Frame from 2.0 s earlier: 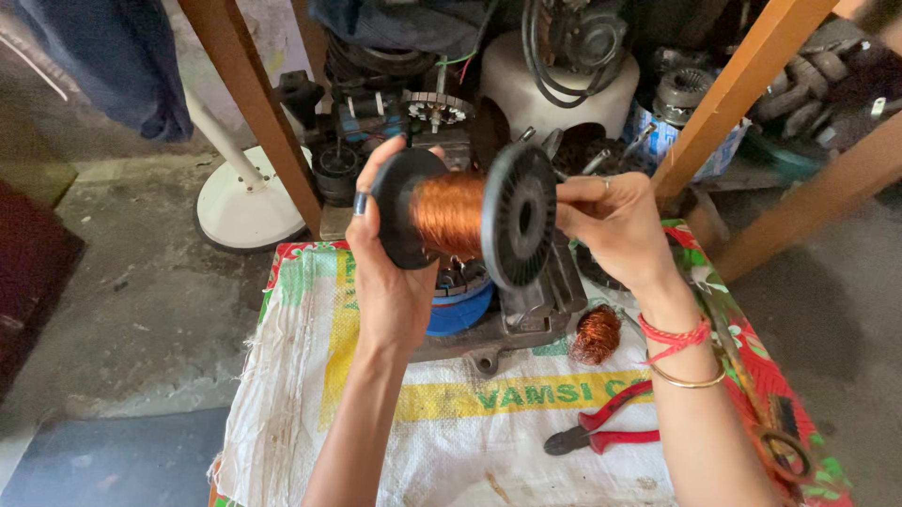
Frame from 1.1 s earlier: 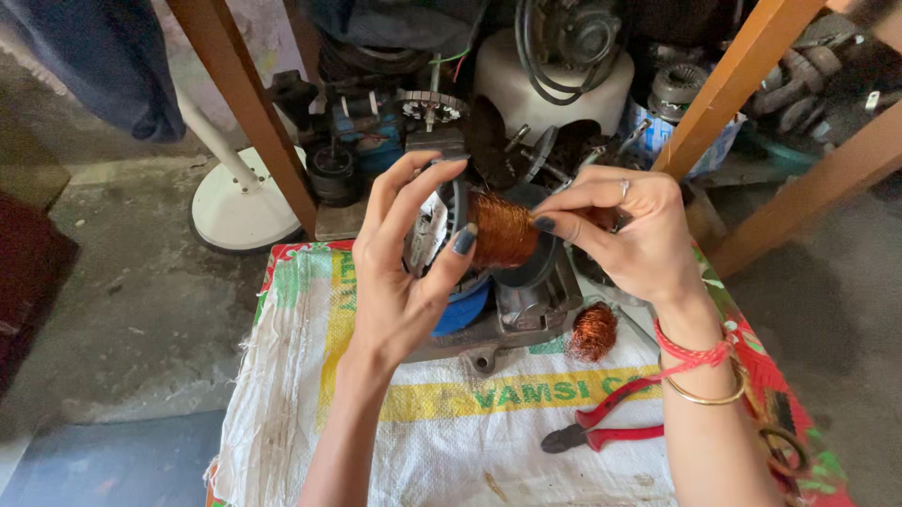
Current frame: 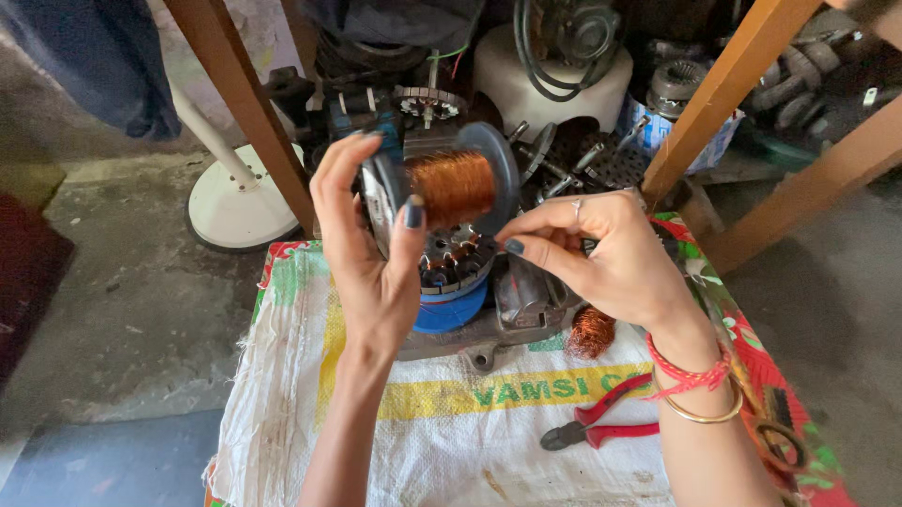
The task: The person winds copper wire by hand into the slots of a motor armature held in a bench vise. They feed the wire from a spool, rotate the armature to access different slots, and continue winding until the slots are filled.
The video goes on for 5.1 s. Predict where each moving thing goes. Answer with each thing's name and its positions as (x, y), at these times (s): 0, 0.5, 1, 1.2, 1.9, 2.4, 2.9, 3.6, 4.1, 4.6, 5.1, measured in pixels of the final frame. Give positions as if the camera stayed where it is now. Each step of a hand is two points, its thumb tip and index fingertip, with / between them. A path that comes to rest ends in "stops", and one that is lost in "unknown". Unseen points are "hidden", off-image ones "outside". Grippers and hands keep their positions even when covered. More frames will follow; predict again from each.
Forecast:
grey spool of copper wire: (448, 189) (487, 235) (464, 226) (471, 229) (392, 198) (386, 195) (428, 182) (457, 200) (446, 251) (460, 214) (474, 278)
thin copper wire strand: (496, 241) (593, 208) hidden hidden hidden (538, 274) hidden hidden hidden (495, 254) (506, 256)
left hand: (417, 195)/(369, 144) (457, 225)/(444, 160) (400, 205)/(408, 150) (409, 207)/(414, 154) (295, 189)/(331, 140) (288, 188)/(324, 140) (349, 179)/(349, 138) (424, 210)/(383, 151) (340, 215)/(398, 145) (427, 224)/(392, 164) (383, 214)/(462, 168)
right hand: (516, 243)/(506, 235) (622, 220)/(611, 202) (690, 260)/(676, 252) (695, 275)/(680, 267) (695, 268)/(681, 266) (635, 202)/(617, 174) (634, 335)/(609, 177) (504, 278)/(488, 283) (485, 243)/(482, 241) (516, 260)/(509, 249) (499, 227)/(499, 220)

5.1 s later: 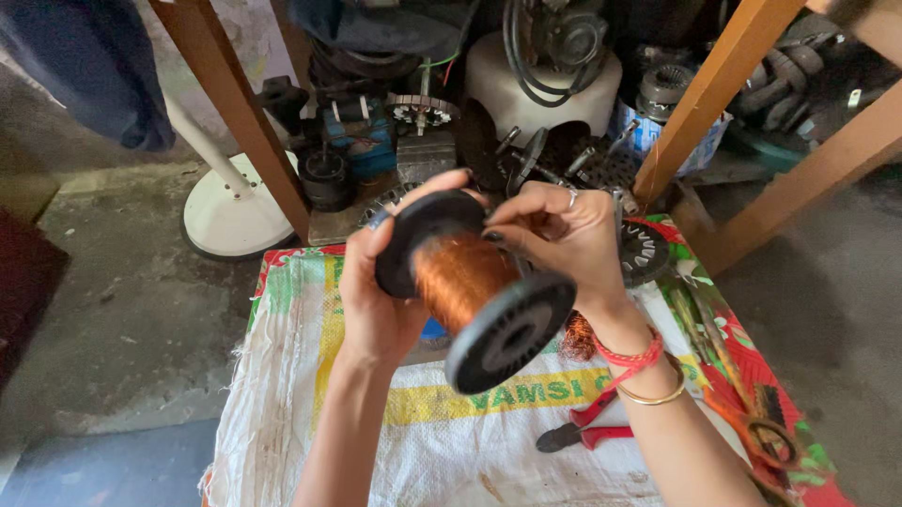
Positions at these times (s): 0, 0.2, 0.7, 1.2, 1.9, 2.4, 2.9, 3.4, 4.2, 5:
grey spool of copper wire: (468, 283) (429, 209) (470, 248) (434, 245) (473, 273) (391, 227) (422, 204) (489, 363) (504, 431) (504, 431)
thin copper wire strand: (499, 261) (504, 261) (515, 264) (509, 257) (501, 248) hidden hidden hidden (484, 309) (495, 272)
left hand: (377, 221)/(454, 175) (325, 208)/(376, 152) (437, 243)/(415, 170) (337, 216)/(402, 180) (427, 253)/(428, 193) (302, 210)/(360, 177) (399, 227)/(349, 176) (396, 227)/(408, 202) (418, 247)/(379, 196) (419, 243)/(372, 191)
right hand: (492, 232)/(492, 225) (482, 241)/(484, 244) (538, 264)/(532, 261) (485, 250)/(478, 236) (509, 252)/(512, 244) (481, 257)/(478, 265) (563, 227)/(481, 248) (503, 325)/(480, 320) (510, 308)/(488, 296) (506, 256)/(503, 262)

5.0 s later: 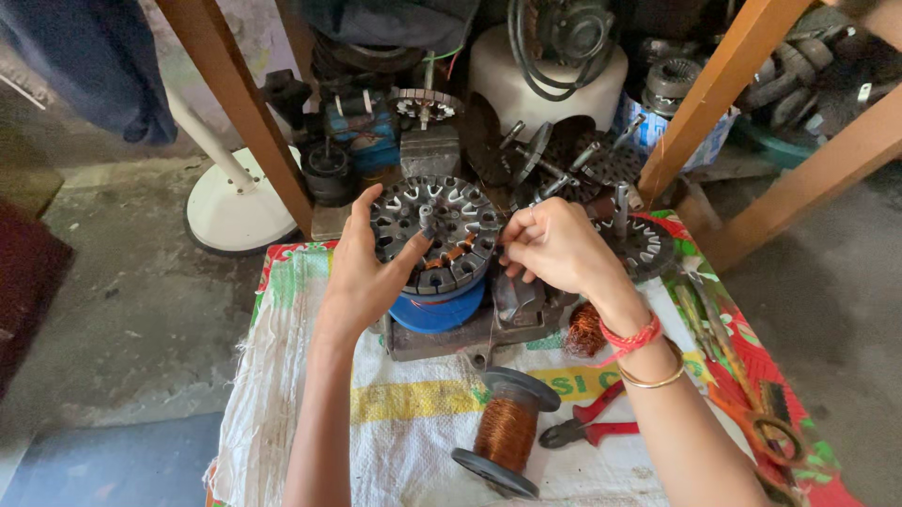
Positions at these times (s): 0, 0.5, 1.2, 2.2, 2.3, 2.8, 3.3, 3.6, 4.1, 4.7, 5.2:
thin copper wire strand: (498, 268) (516, 303) (536, 275) (527, 257) (520, 253) (493, 269) (502, 271) (496, 284) (536, 236) (506, 224) (488, 273)
left hand: (422, 238)/(375, 186) (421, 238)/(376, 185) (423, 237)/(377, 184) (328, 224)/(360, 181) (344, 229)/(382, 175) (393, 248)/(404, 201) stops
right hand: (509, 252)/(506, 257) (532, 300)/(528, 294) (544, 280)/(544, 265) (541, 259)/(535, 246) (537, 266)/(532, 242) (505, 272)/(500, 259) (518, 275)/(510, 264) (512, 288)/(502, 281) (557, 238)/(548, 237) (524, 252)/(515, 216) (505, 276)/(498, 263)

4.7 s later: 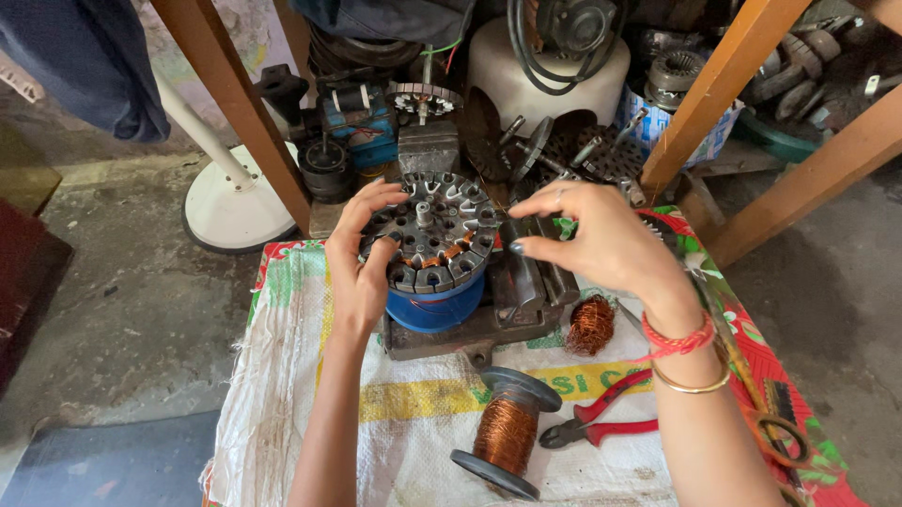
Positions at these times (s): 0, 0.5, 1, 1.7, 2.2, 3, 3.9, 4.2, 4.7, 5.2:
thin copper wire strand: (506, 221) (488, 270) (522, 202) (502, 215) (503, 244) (516, 262) (535, 200) (499, 222) (500, 253) (509, 275)
right hand: (525, 249)/(515, 213) (505, 274)/(498, 260) (552, 212)/(538, 198) (521, 235)/(513, 198) (516, 244)/(511, 232) (539, 270)/(528, 257) (554, 218)/(548, 183) (517, 233)/(508, 213) (527, 264)/(509, 251) (541, 279)/(524, 281)

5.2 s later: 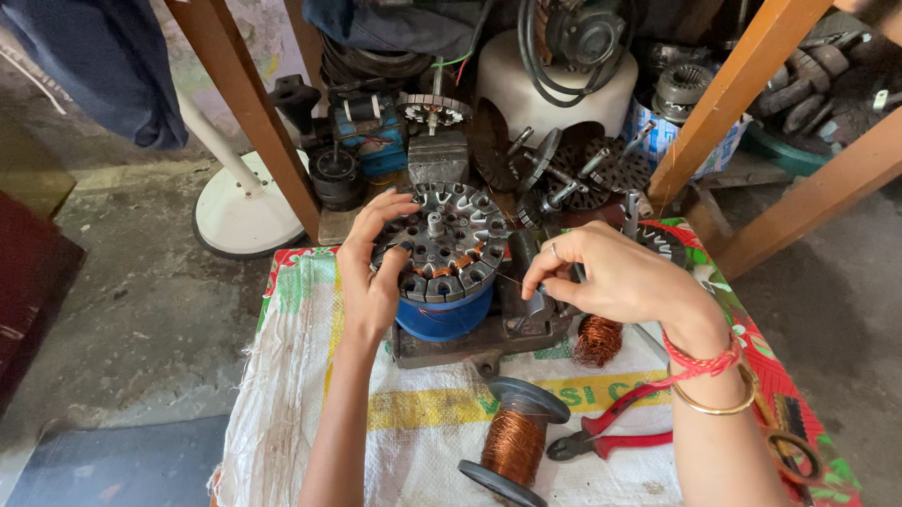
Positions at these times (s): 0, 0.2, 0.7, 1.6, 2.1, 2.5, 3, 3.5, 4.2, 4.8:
thin copper wire strand: (516, 284) (519, 269) (582, 240) (504, 277) (519, 245) (535, 249) (540, 259) (501, 265) (489, 267) (518, 224)
left hand: (398, 257)/(412, 211) (398, 255)/(413, 211) (397, 256)/(412, 211) (399, 255)/(412, 211) (398, 255)/(411, 210) (399, 256)/(412, 210) (398, 256)/(411, 212) (398, 254)/(411, 210) (399, 255)/(412, 212) (386, 240)/(404, 200)
right hand: (548, 290)/(531, 291) (556, 281)/(536, 283) (606, 235)/(592, 237) (519, 277)/(513, 265) (549, 247)/(535, 239) (559, 249)/(544, 240) (566, 262)/(550, 250) (518, 272)/(510, 261) (508, 266)/(501, 259) (532, 234)/(526, 224)

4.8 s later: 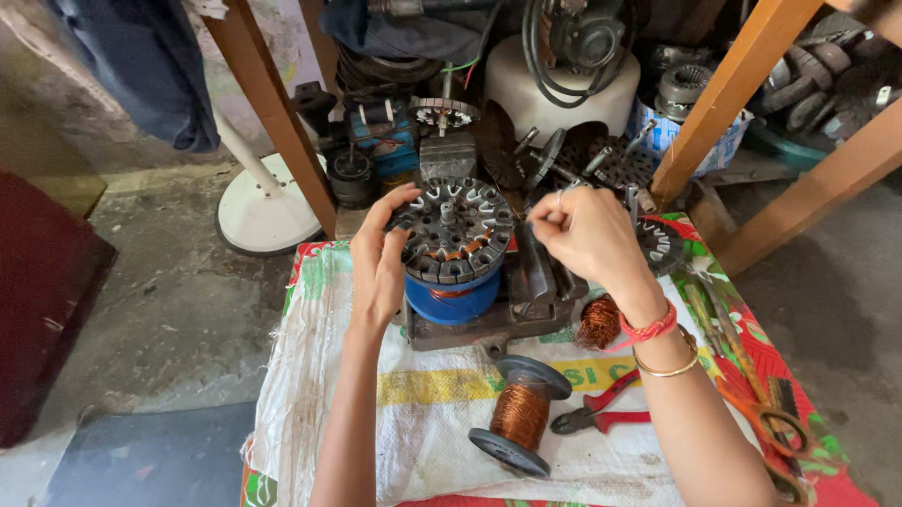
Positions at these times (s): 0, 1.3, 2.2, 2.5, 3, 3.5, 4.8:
thin copper wire strand: (524, 220) (517, 238) (517, 240) (516, 240) (509, 220) (507, 233) (519, 222)
left hand: (400, 235)/(416, 197) (511, 446)/(507, 402) (513, 416)/(510, 377) (515, 428)/(514, 387) (422, 210)/(440, 188) (405, 225)/(420, 185) (395, 230)/(405, 191)
right hand: (538, 229)/(532, 219) (530, 247)/(525, 233) (532, 248)/(527, 235) (532, 249)/(523, 235) (526, 234)/(516, 217) (526, 241)/(519, 238) (559, 223)/(528, 217)

